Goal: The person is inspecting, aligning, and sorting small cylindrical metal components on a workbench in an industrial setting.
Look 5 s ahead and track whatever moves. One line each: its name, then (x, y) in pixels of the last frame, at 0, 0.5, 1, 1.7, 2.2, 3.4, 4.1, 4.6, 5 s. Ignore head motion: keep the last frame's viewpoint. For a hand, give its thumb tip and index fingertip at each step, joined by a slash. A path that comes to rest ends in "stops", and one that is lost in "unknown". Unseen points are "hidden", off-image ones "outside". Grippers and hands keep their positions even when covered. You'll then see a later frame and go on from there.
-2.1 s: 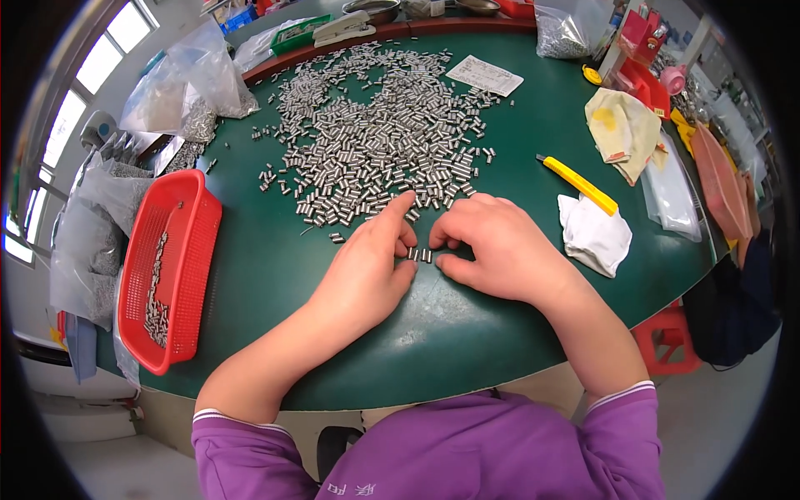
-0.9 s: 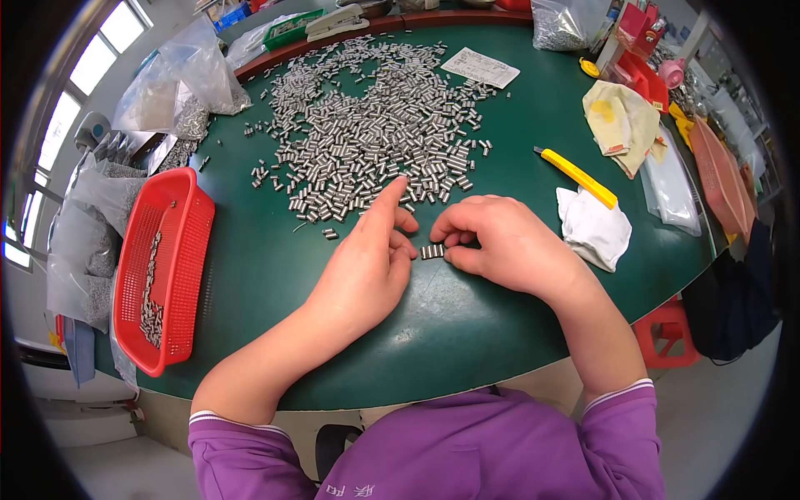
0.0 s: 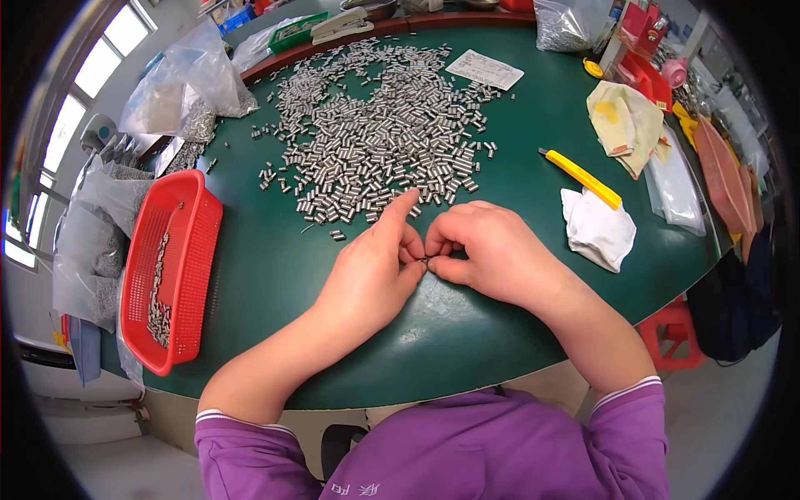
small bunch of metal cylinders: (425, 261) (428, 262) (428, 271) (422, 273) (422, 273) (423, 283) (416, 272) hidden hidden
white cloth: (599, 230) (599, 230) (599, 230) (599, 230) (599, 230) (599, 230) (589, 229) (582, 229) (594, 225)
left hand: (415, 266)/(412, 195) (418, 273)/(416, 200) (416, 280)/(421, 208) (388, 263)/(405, 204) unknown
right hand: (442, 262)/(443, 251) (445, 270)/(443, 257) (449, 271)/(445, 261) (464, 257)/(450, 263) (456, 258)/(440, 258) (439, 286)/(433, 274) (542, 196)/(537, 172) (591, 227)/(585, 204) (603, 253)/(596, 242)

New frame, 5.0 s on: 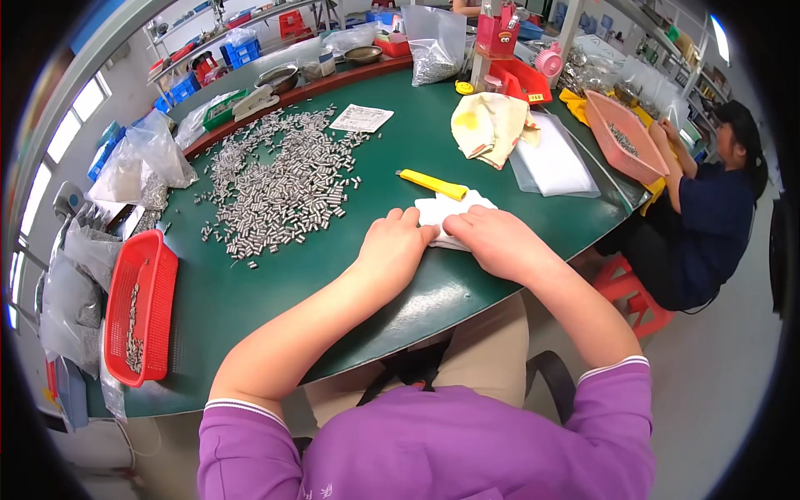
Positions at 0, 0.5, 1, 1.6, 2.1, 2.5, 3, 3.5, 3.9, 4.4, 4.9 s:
small bunch of metal cylinders: hidden hidden hidden (309, 242) (326, 259) (330, 264) (331, 267) (329, 264) (327, 270) hidden hidden
left hand: (416, 247)/(429, 234) (416, 246)/(435, 231) (395, 229)/(406, 214) (298, 239)/(308, 235) (315, 259)/(321, 251) (319, 264)/(325, 258) (320, 264)/(332, 258) (316, 262)/(333, 256) (312, 252)/(333, 252) (171, 232)/(174, 220) (243, 257)/(235, 231)
right hand: (470, 240)/(459, 232) (472, 229)/(460, 222) (485, 189)/(474, 177) (326, 226)/(314, 224) (330, 252)/(324, 249) (325, 251)/(323, 253) (322, 252)/(321, 256) (320, 250)/(332, 268) (323, 255)/(325, 256) (340, 212)/(336, 214) (341, 222)/(338, 215)

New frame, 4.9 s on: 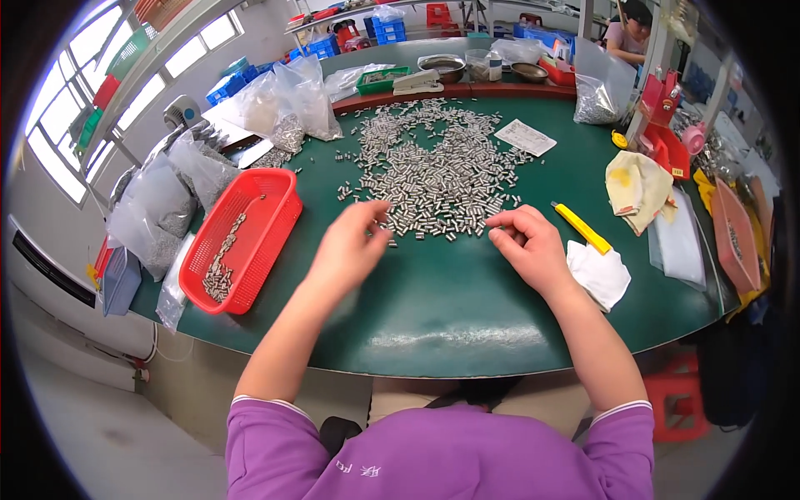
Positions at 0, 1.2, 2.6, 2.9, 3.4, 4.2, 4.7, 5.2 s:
small bunch of metal cylinders: hidden (420, 251) (430, 265) stops
left hand: (380, 230)/(380, 202) (421, 260)/(433, 222) (423, 287)/(433, 228) (410, 272)/(418, 217) (402, 263)/(403, 212) unknown
right hand: (494, 234)/(492, 225) (441, 255)/(439, 245) (454, 271)/(448, 264) (463, 261)/(448, 250) (458, 267)/(441, 250) (442, 278)/(435, 265) (438, 281)/(436, 267) (495, 196)/(497, 184)

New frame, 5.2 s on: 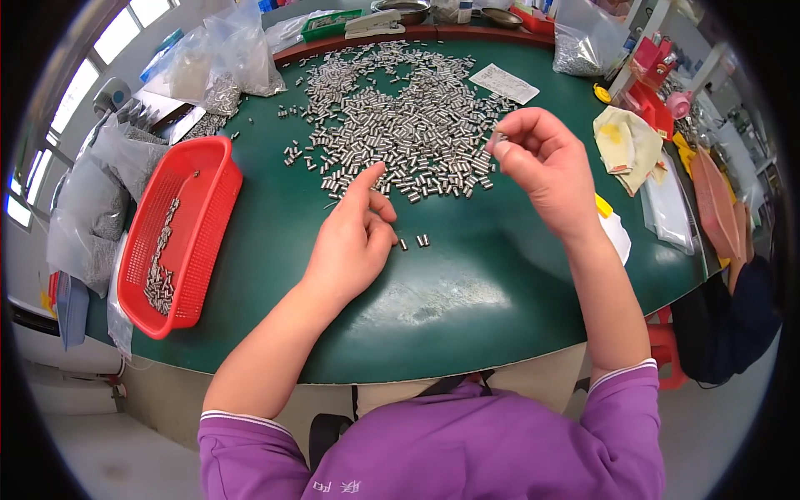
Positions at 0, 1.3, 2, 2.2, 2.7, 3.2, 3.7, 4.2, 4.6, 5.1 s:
white cloth: (616, 236) (604, 241) stops
left hand: (379, 226)/(379, 170) (560, 264)/(574, 247) (559, 262)/(574, 245) (560, 265)/(575, 248) (558, 260)/(575, 240) (484, 240)/(486, 208) (399, 191)/(395, 173) (402, 257)/(409, 215) (416, 252)/(425, 203) (416, 252)/(420, 195)
right hand: (496, 151)/(498, 136) (603, 272)/(603, 266) (613, 263)/(614, 256) (595, 251)/(597, 245) (621, 252)/(617, 246) (501, 195)/(477, 220) (460, 214)/(456, 215) (440, 240)/(435, 229) (446, 246)/(438, 224) (448, 241)/(436, 221)

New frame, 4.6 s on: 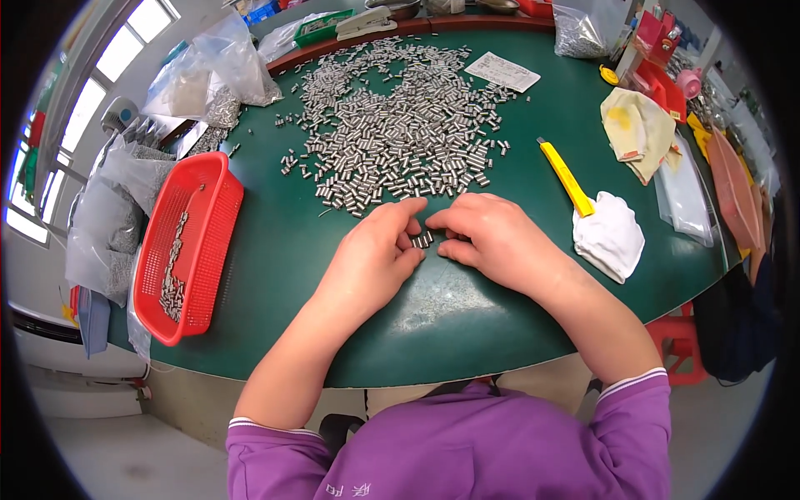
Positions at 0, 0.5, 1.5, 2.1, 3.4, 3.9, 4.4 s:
left hand: (415, 255)/(422, 204) (415, 255)/(417, 196) (420, 253)/(419, 191) (417, 250)/(412, 187) (573, 265)/(583, 245) (580, 284)/(597, 256) (579, 284)/(594, 256)
right hand: (445, 248)/(437, 225) (447, 243)/(434, 223) (455, 232)/(452, 223) (444, 237)/(439, 224) (612, 252)/(615, 247) (610, 233)/(615, 228) (633, 231)/(638, 227)

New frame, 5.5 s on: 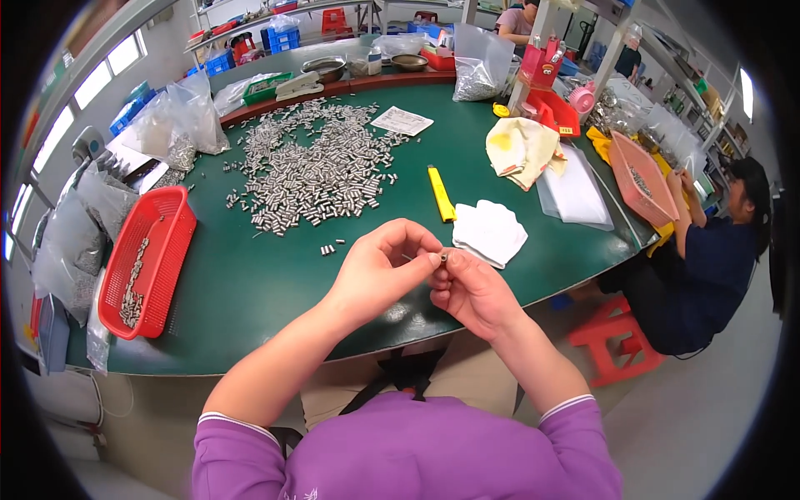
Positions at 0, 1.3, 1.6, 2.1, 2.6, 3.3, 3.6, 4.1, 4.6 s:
left hand: (435, 258)/(433, 250) (313, 234)/(313, 223) (330, 269)/(329, 226) (326, 263)/(326, 222) (329, 267)/(326, 229) (328, 272)/(330, 227) (327, 273)/(329, 227) (322, 272)/(323, 224) (307, 253)/(307, 216)
right hand: (456, 248)/(435, 260) (372, 237)/(370, 233) (355, 240)/(348, 234) (348, 260)/(345, 248) (343, 264)/(345, 252) (349, 265)/(348, 254) (350, 264)/(351, 252) (343, 272)/(337, 251) (338, 264)/(333, 253)

